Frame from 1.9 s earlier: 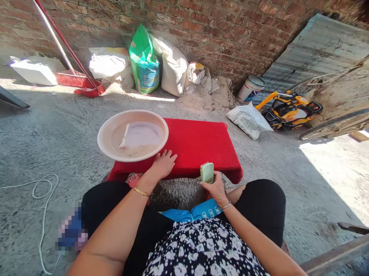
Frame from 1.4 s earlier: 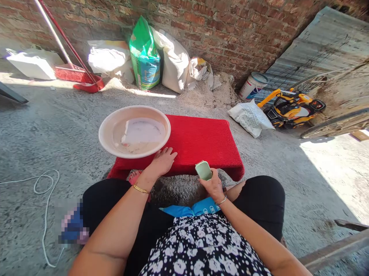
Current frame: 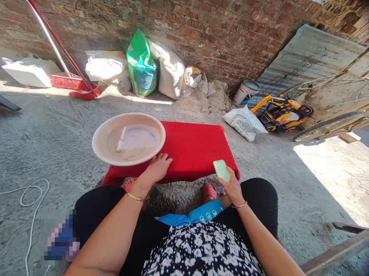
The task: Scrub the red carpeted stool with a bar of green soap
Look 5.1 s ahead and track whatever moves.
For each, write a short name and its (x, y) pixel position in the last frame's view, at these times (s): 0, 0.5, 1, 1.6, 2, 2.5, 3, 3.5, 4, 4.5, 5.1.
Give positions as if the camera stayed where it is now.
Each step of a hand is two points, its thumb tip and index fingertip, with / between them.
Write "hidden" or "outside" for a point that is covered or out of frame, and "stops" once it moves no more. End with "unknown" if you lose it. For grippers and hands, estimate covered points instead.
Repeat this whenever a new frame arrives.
light green soap-shaped scrub brush: (222, 171) (203, 163) (192, 159) (167, 146) (179, 146) (168, 148) (210, 147) (195, 139) (216, 138) (222, 152) (221, 152)
left hand: (167, 164)/(171, 162) (182, 196)/(183, 196) (171, 195)/(173, 193) (172, 194)/(175, 191) (173, 192)/(174, 191) (172, 194)/(174, 190) (173, 161)/(175, 158) (173, 159)/(172, 152) (173, 159)/(172, 152) (172, 158)/(170, 151) (170, 158)/(168, 150)
right hand: (217, 177)/(224, 167) (200, 172)/(204, 160) (189, 167)/(192, 158) (155, 154)/(165, 151) (175, 153)/(182, 149) (159, 154)/(168, 150) (206, 152)/(210, 150) (194, 146)/(197, 143) (212, 143)/(216, 140) (221, 157)/(222, 152) (220, 158)/(221, 153)

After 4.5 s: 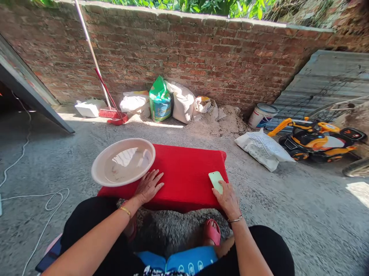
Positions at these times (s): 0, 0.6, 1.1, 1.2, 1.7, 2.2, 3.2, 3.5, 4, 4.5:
light green soap-shaped scrub brush: (217, 182) (216, 182) (217, 184) (217, 183) (218, 183) (215, 176) (225, 154) (200, 148) (175, 145) hidden
left hand: (161, 183)/(163, 174) (161, 183)/(161, 174) (163, 184)/(164, 175) (163, 184)/(164, 175) (164, 185)/(164, 176) (165, 185)/(166, 177) (171, 190)/(172, 178) (171, 191)/(172, 179) (171, 195)/(172, 180) (171, 196)/(172, 181)
right hand: (215, 189)/(218, 182) (214, 190)/(217, 183) (215, 190)/(217, 184) (215, 190)/(217, 184) (215, 191)/(219, 185) (212, 182)/(215, 178) (220, 155)/(225, 154) (196, 152)/(201, 150) (172, 150)/(176, 146) unknown

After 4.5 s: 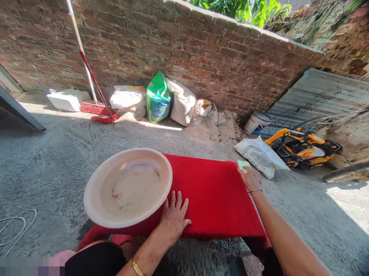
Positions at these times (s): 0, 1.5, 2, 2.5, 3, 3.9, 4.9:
light green soap-shaped scrub brush: hidden (240, 171) (176, 168) (247, 181) (191, 196) (176, 197) (192, 194)
left hand: (189, 222)/(187, 200) (187, 232)/(184, 209) (177, 228)/(178, 213) (176, 231)/(178, 212) (188, 255)/(187, 251) (185, 257)/(185, 253) (194, 267)/(193, 264)

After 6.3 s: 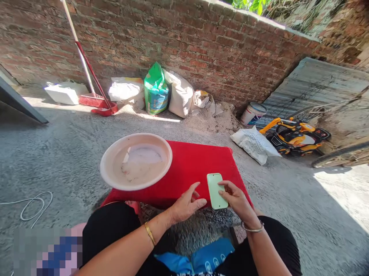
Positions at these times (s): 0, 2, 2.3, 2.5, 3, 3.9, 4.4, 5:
light green soap-shaped scrub brush: (217, 191) (242, 154) (230, 152) (193, 145) (205, 149) (188, 151) (197, 156) (208, 162)
left hand: (205, 202)/(202, 186) (191, 193)/(188, 181) (190, 201)/(188, 184) (190, 205)/(188, 186) (183, 202)/(187, 187) (178, 200)/(185, 190) (179, 200)/(187, 189) (176, 202)/(185, 189)
right hand: (220, 191)/(218, 185) (237, 155)/(242, 154) (225, 154)/(230, 153) (191, 151)/(194, 146) (204, 153)/(206, 149) (187, 158)/(189, 152) unknown

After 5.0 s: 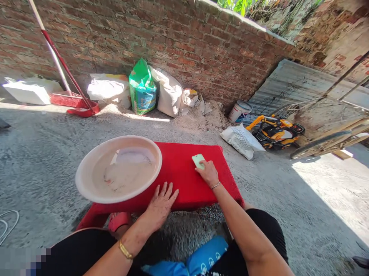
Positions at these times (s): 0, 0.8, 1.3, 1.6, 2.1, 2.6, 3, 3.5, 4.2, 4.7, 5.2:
light green soap-shaped scrub brush: (199, 162) (228, 176) (176, 188) (190, 181) (168, 175) (178, 179) (157, 191) (157, 190) (176, 189) (172, 186) (182, 181)
left hand: (168, 207)/(177, 192) (167, 208)/(177, 192) (171, 227)/(168, 228) (169, 230)/(166, 229) (170, 228)/(172, 226) (172, 229)/(173, 227) (171, 236)/(171, 233) stops
right hand: (196, 169)/(199, 164) (224, 184)/(227, 179) (176, 198)/(179, 190) (188, 193)/(192, 186) (163, 180)/(169, 178) (177, 180)/(178, 178) (157, 190)/(161, 187) (157, 191)/(162, 188) (176, 192)/(180, 189) (172, 186)/(176, 182) (183, 182)/(185, 178)

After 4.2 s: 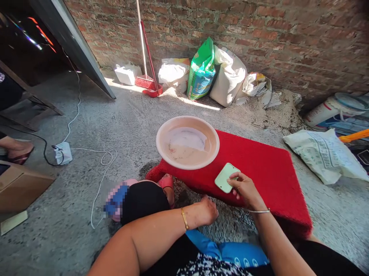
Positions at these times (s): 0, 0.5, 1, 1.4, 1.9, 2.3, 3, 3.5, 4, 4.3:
light green soap-shaped scrub brush: (227, 177) (225, 173) (235, 172) (222, 168) (207, 170) (282, 195) (246, 190) (284, 220) (233, 187) (240, 185)
right hand: (227, 180)/(231, 179) (226, 173)/(229, 171) (237, 174)/(238, 170) (224, 170)/(226, 166) (213, 169)/(213, 167) (284, 197)/(285, 194) (249, 192)/(249, 187) (292, 221)/(285, 214) (239, 190)/(239, 179) (239, 194)/(240, 185)

